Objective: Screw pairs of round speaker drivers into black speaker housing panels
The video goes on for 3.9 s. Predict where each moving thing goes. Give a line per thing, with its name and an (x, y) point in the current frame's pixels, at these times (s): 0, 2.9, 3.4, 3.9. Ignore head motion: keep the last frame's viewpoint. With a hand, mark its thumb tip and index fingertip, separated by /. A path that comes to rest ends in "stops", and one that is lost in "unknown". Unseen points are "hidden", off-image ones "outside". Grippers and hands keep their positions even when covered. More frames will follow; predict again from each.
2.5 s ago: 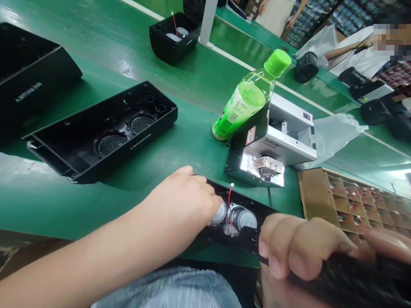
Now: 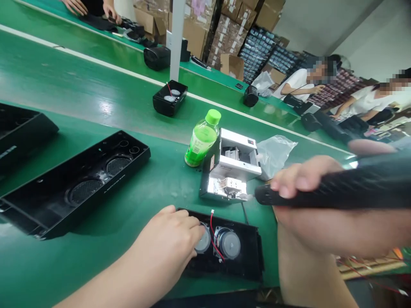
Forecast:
black electric screwdriver: (340, 190) (218, 211) (263, 199) (310, 185)
black speaker housing panel: (215, 246) (203, 246) (204, 242) (215, 246)
left hand: (192, 249)/(201, 240) (195, 269)/(202, 261) (198, 263)/(200, 260) (181, 264)/(186, 241)
right hand: outside/(360, 143) (249, 218)/(209, 190) unknown

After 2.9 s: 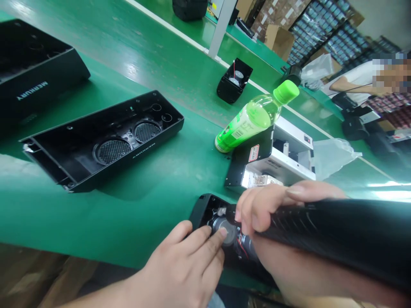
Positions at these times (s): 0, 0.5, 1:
black electric screwdriver: (328, 233) outside hidden
black speaker housing panel: (228, 240) (229, 236) (242, 244)
left hand: (219, 263)/(222, 253) (222, 257)/(220, 252) (201, 250)/(214, 231)

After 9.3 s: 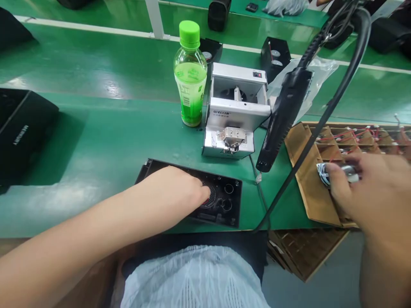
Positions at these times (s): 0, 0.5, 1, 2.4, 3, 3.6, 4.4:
black electric screwdriver: (284, 115) (284, 115) (284, 115) (283, 119) hidden (331, 40) hidden
black speaker housing panel: (193, 195) (189, 196) (172, 190) (172, 190) (171, 196) (175, 195) (190, 191)
round speaker driver: hidden (176, 188) (173, 187) (159, 191) hidden hidden hidden
round speaker driver: (335, 175) (272, 184) (204, 195) (195, 193) (199, 195) (192, 193) (207, 190)
left hand: (185, 196)/(191, 205) (165, 191)/(177, 196) (162, 194)/(174, 196) unknown

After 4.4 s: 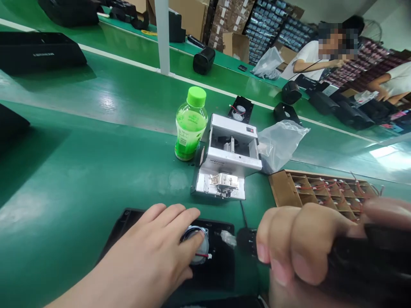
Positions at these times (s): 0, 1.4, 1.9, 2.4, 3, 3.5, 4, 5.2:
black electric screwdriver: hidden (291, 245) (299, 261) hidden hidden hidden outside outside
round speaker driver: (196, 245) (200, 245) (199, 244) (197, 246) (198, 246) (201, 246) (202, 247) (202, 251)
left hand: (190, 262)/(200, 239) (191, 257)/(193, 240) (190, 255)/(193, 241) (191, 258)/(193, 241) (193, 262)/(194, 239) (195, 259)/(195, 238) (196, 262)/(194, 240) (197, 264)/(193, 243)

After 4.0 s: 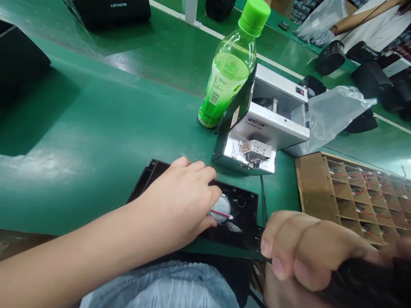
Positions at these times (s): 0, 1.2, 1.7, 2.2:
black electric screwdriver: (350, 281) outside outside hidden
black speaker housing panel: (196, 205) (190, 212) (188, 209) (185, 206)
left hand: (213, 220)/(212, 201) (213, 223)/(210, 204) (213, 223)/(213, 204) (213, 228)/(202, 233)
right hand: outside/(313, 278) (341, 300)/outside (339, 287)/outside unknown

